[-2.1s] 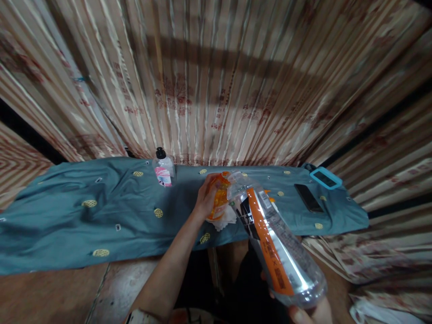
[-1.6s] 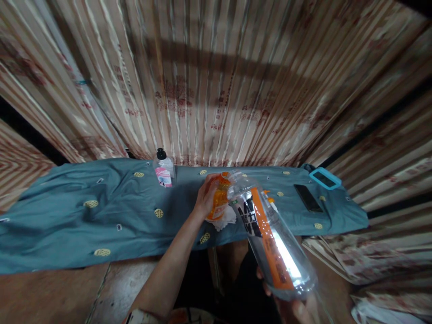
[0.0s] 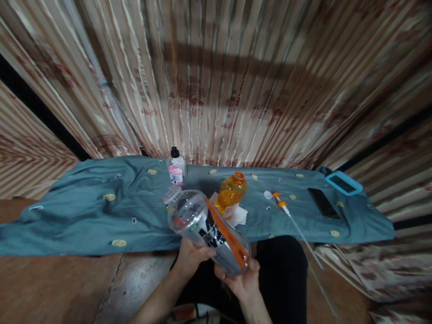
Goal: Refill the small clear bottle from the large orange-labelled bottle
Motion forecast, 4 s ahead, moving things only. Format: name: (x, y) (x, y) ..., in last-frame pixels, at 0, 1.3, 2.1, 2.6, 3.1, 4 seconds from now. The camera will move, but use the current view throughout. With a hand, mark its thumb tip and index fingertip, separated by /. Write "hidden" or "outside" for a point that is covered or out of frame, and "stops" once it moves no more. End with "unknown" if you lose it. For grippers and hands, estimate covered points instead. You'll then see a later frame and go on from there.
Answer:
large clear bottle with orange label: (209, 232) (170, 199) (170, 195) stops
orange pump head with tube: (281, 202) (281, 201) (282, 195) (313, 210) (284, 188) (249, 160)
left hand: (215, 248)/(214, 221) (182, 218)/(153, 201) (220, 216)/(209, 198) (228, 213)/(217, 195) (229, 212)/(220, 197) (235, 206)/(224, 188)
right hand: (245, 256)/(227, 250) (273, 208)/(279, 204) (277, 200)/(281, 195) (300, 212)/(330, 192) unknown

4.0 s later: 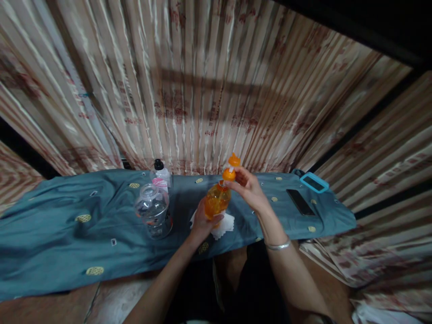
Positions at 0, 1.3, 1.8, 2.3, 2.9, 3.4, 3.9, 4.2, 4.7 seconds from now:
orange pump head with tube: (231, 169) (226, 180) (227, 180) (228, 177) (228, 180) stops
right hand: (223, 176)/(227, 173) (216, 188)/(220, 185) (216, 184)/(221, 178) (219, 188)/(215, 182) (217, 189)/(220, 182) (222, 190)/(220, 182) (218, 188)/(217, 182) stops

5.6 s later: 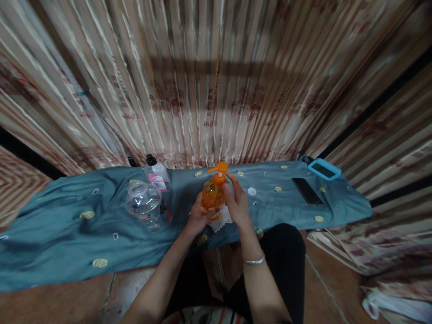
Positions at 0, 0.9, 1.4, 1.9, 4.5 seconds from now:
white tissue: (221, 219) (228, 220) (212, 199) (207, 193) (218, 203)
right hand: (220, 186)/(223, 176) (237, 212)/(236, 214) (217, 197)/(222, 187) (204, 176)/(212, 175) (207, 194)/(238, 180)

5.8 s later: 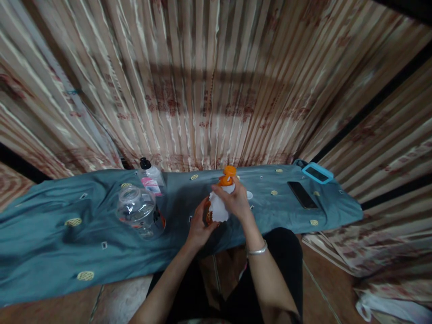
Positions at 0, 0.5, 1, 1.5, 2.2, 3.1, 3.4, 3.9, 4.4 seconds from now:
small translucent orange bottle: (215, 203) (218, 202) (224, 201) (224, 201) (224, 201) (215, 201) (216, 203) (217, 204) (201, 208)
orange pump head with tube: (228, 176) (224, 179) (232, 182) (232, 182) (232, 182) (220, 179) (220, 177) (218, 181) (188, 186)
white tissue: (219, 204) (224, 209) (246, 216) (244, 222) (241, 247) (226, 202) (228, 191) (230, 198) (213, 209)
left hand: (217, 221)/(207, 199) (213, 219)/(200, 194) (226, 236)/(216, 208) (230, 243)/(224, 216) (246, 241)/(239, 249) (222, 216)/(202, 191) (225, 222)/(203, 194) (226, 217)/(203, 190) (211, 213)/(189, 195)
right hand: (210, 185)/(218, 180) (233, 192)/(229, 186) (274, 203)/(249, 193) (272, 214)/(250, 198) (247, 235)/(237, 235) (227, 202)/(222, 190) (227, 182)/(220, 185) (210, 174)/(205, 176) (206, 194)/(204, 195)

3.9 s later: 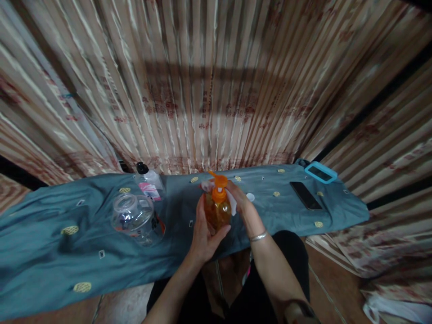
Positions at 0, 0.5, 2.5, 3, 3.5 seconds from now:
small translucent orange bottle: (218, 212) (202, 215) (208, 210) (212, 211) (212, 210)
orange pump head with tube: (219, 187) (187, 192) (207, 182) (214, 188) (215, 188)
white tissue: (232, 202) (215, 213) (229, 252) (224, 207) (225, 211)
left hand: (228, 224)/(204, 194) (212, 218)/(189, 200) (218, 214)/(202, 189) (221, 222)/(201, 186) (220, 222)/(206, 188)
right hand: (211, 178)/(205, 180) (207, 198)/(204, 198) (226, 227)/(218, 231) (215, 182)/(211, 183) (209, 183)/(205, 186)

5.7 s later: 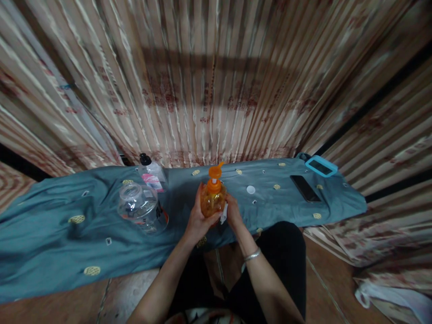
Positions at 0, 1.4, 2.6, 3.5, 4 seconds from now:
small translucent orange bottle: (213, 201) (192, 184) (237, 204) (240, 192) (237, 204)
orange pump head with tube: (215, 178) (181, 151) (254, 168) (244, 169) (260, 168)
white tissue: (224, 212) (211, 222) (213, 218) (228, 186) (220, 206)
left hand: (222, 211)/(203, 182) (204, 192)/(183, 169) (209, 212)/(208, 213) (239, 218)/(241, 194) (219, 208)/(227, 203)
right hand: (217, 189)/(215, 190) (210, 210)/(212, 204) (220, 220)/(245, 196) (225, 213)/(232, 199) (219, 221)/(244, 197)

